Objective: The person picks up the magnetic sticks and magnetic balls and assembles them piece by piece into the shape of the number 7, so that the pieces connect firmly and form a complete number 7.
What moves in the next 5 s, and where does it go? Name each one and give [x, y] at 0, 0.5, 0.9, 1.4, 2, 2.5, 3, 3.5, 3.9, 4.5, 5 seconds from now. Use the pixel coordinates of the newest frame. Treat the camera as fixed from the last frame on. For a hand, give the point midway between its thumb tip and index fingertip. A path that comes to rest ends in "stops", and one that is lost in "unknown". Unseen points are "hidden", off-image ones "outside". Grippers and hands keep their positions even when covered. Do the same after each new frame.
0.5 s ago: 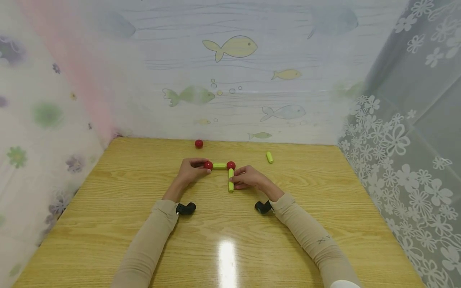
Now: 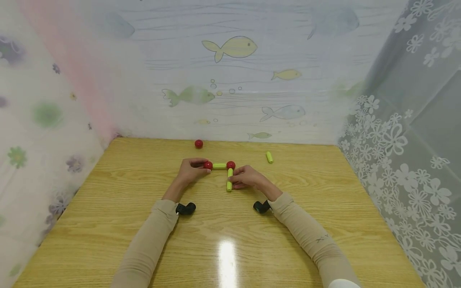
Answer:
right hand: [227, 178] [226, 177] [226, 177] [226, 183] [229, 183] [236, 176] [254, 164] [266, 156] [268, 159] stops

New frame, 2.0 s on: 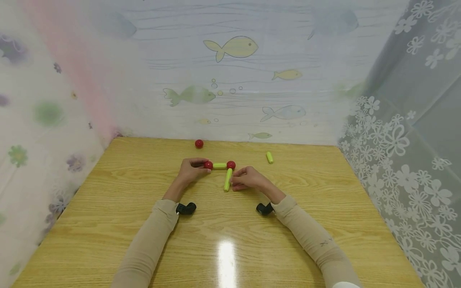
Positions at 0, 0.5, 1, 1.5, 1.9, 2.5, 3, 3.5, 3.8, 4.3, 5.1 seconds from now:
short yellow-green magnetic stick: [270, 158] [270, 158] [270, 158] [270, 158] [270, 158] [270, 158] [270, 158] [271, 157] [269, 157] [265, 155] [256, 157]
right hand: [230, 179] [237, 172] [255, 161] [267, 154] [269, 156] [268, 159] [270, 158] [270, 158] [269, 159] [264, 154] [255, 156]

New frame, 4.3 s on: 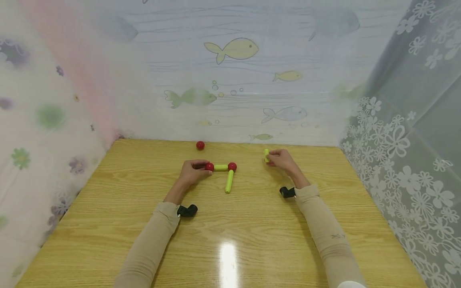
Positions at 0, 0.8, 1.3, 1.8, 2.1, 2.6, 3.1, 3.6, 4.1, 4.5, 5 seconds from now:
short yellow-green magnetic stick: [267, 156] [257, 159] [251, 165] [243, 171] [239, 175] [232, 187] [228, 193] [227, 199] stops
right hand: [265, 155] [256, 158] [249, 165] [242, 171] [238, 174] [230, 186] [226, 193] [225, 201] stops

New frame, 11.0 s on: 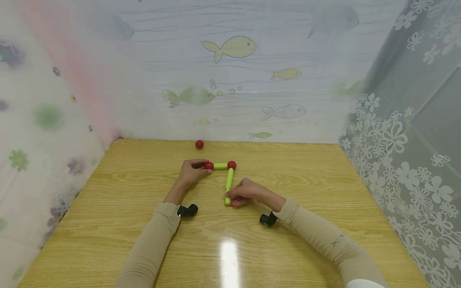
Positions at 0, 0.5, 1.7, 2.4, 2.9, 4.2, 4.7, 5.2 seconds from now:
left hand: [208, 166] [209, 166] [209, 166] [207, 162] [199, 158] [197, 142] stops

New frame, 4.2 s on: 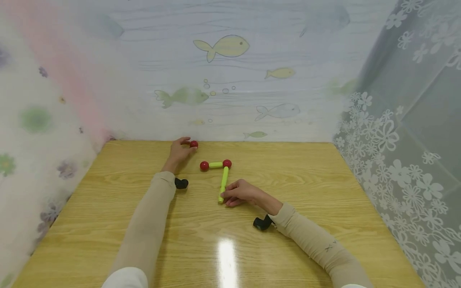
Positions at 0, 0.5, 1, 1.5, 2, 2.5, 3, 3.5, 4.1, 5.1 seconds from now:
red magnetic ball: [194, 145] [195, 146] [192, 145] [196, 155] [195, 177] [206, 202] [212, 209] [213, 207] [215, 205] [216, 203]
left hand: [192, 143] [195, 147] [192, 145] [196, 155] [195, 177] [206, 202] [213, 210] [214, 207] [216, 205] [215, 203]

